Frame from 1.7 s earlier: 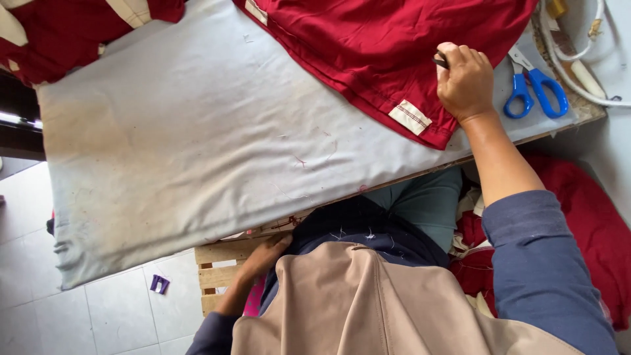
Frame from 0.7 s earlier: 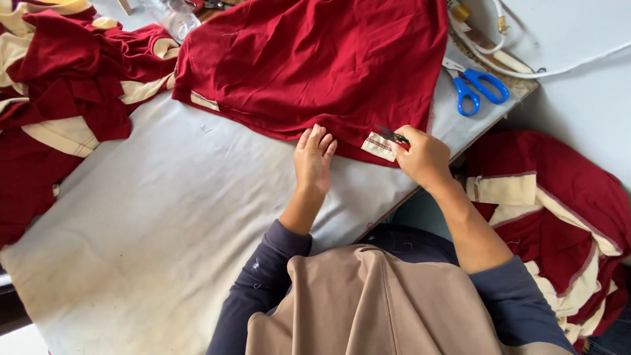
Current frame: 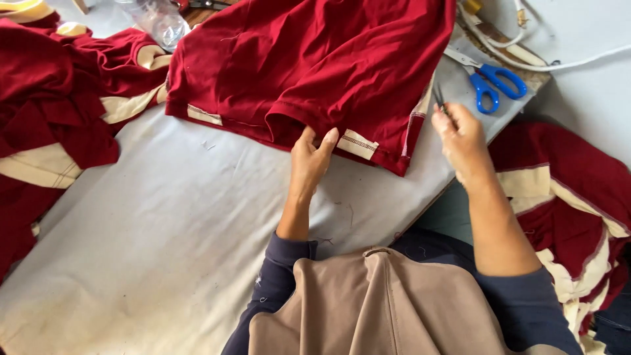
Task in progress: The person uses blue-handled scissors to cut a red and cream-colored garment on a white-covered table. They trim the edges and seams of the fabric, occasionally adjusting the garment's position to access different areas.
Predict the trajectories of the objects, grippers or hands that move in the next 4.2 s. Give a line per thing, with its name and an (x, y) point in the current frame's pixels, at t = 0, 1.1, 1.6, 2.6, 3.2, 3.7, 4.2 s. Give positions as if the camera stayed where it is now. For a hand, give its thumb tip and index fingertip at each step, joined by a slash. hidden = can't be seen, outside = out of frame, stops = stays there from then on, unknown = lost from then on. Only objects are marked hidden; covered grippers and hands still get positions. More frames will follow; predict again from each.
red and cream shirt: (315, 69) (315, 93) (300, 80) (310, 78) (328, 83) (281, 94) (282, 86)
blue-handled scissors: (483, 75) (472, 213) (425, 192) (427, 178) (426, 185) (426, 181) (408, 144)
left hand: (328, 129)/(317, 127) (356, 149)/(366, 145) (344, 132)/(337, 114) (354, 152)/(358, 124) (367, 159)/(375, 133) (358, 156)/(367, 133) (357, 148)/(358, 124)
right hand: (437, 113)/(432, 111) (461, 246)/(465, 236) (417, 231)/(441, 211) (418, 208)/(444, 193) (424, 203)/(445, 195) (422, 205)/(443, 194) (424, 171)/(434, 150)

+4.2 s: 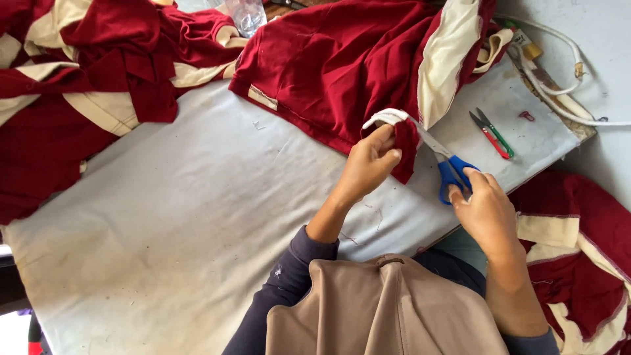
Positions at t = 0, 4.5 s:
left hand: (401, 152)/(406, 131) (392, 144)/(388, 119)

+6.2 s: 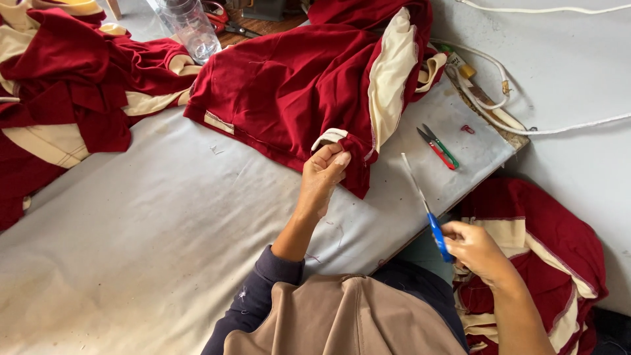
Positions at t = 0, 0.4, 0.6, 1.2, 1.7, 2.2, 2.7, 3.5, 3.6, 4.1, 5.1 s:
blue-handled scissors: (430, 215) (411, 215) (404, 208) (396, 199) (390, 199) (395, 202) (403, 200) (400, 199) (400, 197) (395, 196) (392, 187)
left hand: (348, 156)/(347, 149) (331, 145)/(328, 155) (333, 145)/(336, 153) (345, 158)/(342, 148) (357, 162)/(354, 144) (352, 161)/(348, 144) (357, 165)/(354, 143) (360, 164)/(353, 143) (364, 166)/(356, 145) (344, 151)/(346, 140) (345, 152)/(342, 136)
right hand: (437, 242)/(437, 235) (400, 253)/(409, 244) (391, 246)/(417, 234) (399, 231)/(410, 219) (378, 231)/(401, 223) (381, 233)/(409, 221) (403, 227)/(420, 224) (389, 227)/(414, 222) (387, 225)/(413, 220) (389, 222)/(413, 220) (382, 220)/(408, 210)

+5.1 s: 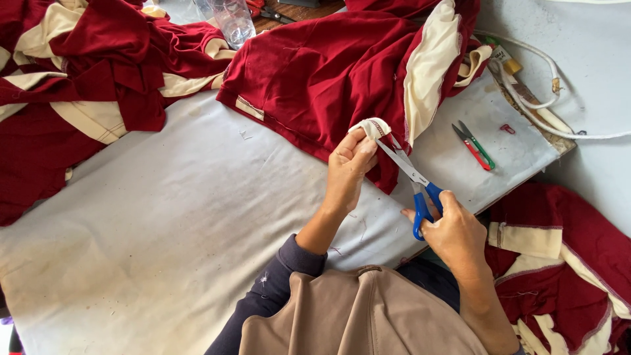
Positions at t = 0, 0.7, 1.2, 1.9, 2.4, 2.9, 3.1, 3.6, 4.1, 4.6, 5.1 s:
left hand: (375, 144)/(373, 127) (382, 147)/(380, 129) (382, 146)/(378, 128) (381, 147)/(376, 123) (382, 148)/(375, 121) (386, 153)/(380, 124) (385, 151)/(379, 124) (392, 158)/(386, 137) (388, 157)/(383, 139) (397, 167)/(392, 146) (397, 171)/(395, 155)
right hand: (407, 216)/(435, 208) (409, 214)/(435, 208) (405, 214)/(435, 208) (404, 218)/(436, 210) (405, 217)/(432, 215) (401, 218)/(432, 210) (408, 216)/(436, 217) (405, 215)/(434, 213) (422, 218)/(438, 213) (417, 212)/(433, 207) (411, 213)/(432, 205)

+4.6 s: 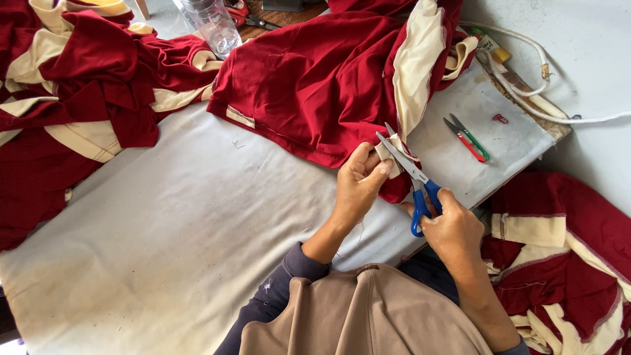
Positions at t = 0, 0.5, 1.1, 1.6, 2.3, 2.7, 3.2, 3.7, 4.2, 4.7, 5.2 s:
red and cream shirt: (333, 83) (333, 84) (330, 85) (328, 88) (335, 90) (335, 90) (362, 93) (373, 88) (370, 92) (365, 91) (363, 85)
blue-handled scissors: (420, 180) (420, 180) (432, 184) (406, 127) (436, 173) (438, 179) (478, 200) (453, 197) (427, 200) (431, 197) (429, 190)
left hand: (389, 166)/(383, 145) (390, 170)/(387, 154) (385, 165)/(383, 145) (360, 145)/(364, 134) (419, 182)/(414, 177) (316, 131)/(313, 129) (295, 38)/(293, 27) (332, 82)/(324, 68) (375, 143)/(372, 137) (377, 138)/(375, 139) (387, 150)/(380, 128)
right hand: (413, 210)/(428, 204) (407, 212)/(428, 201) (407, 204)/(426, 199) (413, 152)/(421, 146) (412, 188)/(430, 183) (408, 203)/(420, 195) (438, 224)/(451, 218) (423, 216)/(428, 215) (406, 226)/(408, 218) (411, 228)/(427, 215) (414, 221)/(440, 212)

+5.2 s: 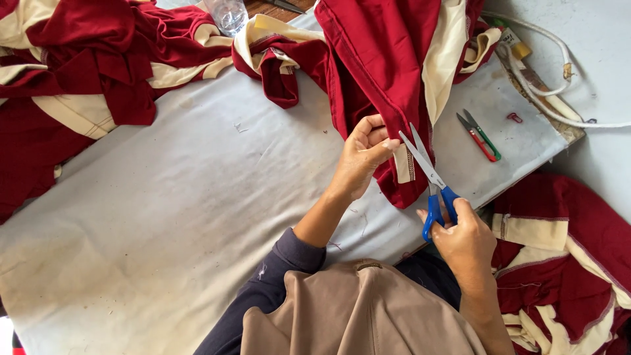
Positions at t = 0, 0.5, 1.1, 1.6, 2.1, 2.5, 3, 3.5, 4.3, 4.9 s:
blue-handled scissors: (436, 185) (439, 185) (438, 181) (436, 180) (438, 184) (433, 173) (436, 177) (436, 169) stops
left hand: (399, 142)/(393, 118) (400, 143)/(393, 118) (403, 145)/(397, 116) (403, 146)/(395, 115) (396, 144)/(386, 110) (399, 148)/(391, 113) (391, 140)/(384, 112) (392, 142)/(384, 111) (397, 143)/(386, 106) (400, 151)/(391, 111)
right hand: (418, 216)/(446, 208) (423, 216)/(454, 209) (431, 213)/(451, 206) (419, 211)/(449, 206) (439, 216)/(451, 212) (418, 204)/(445, 200) (435, 211)/(448, 210) (426, 197)/(449, 201) (427, 199)/(445, 196) (421, 194)/(446, 195)

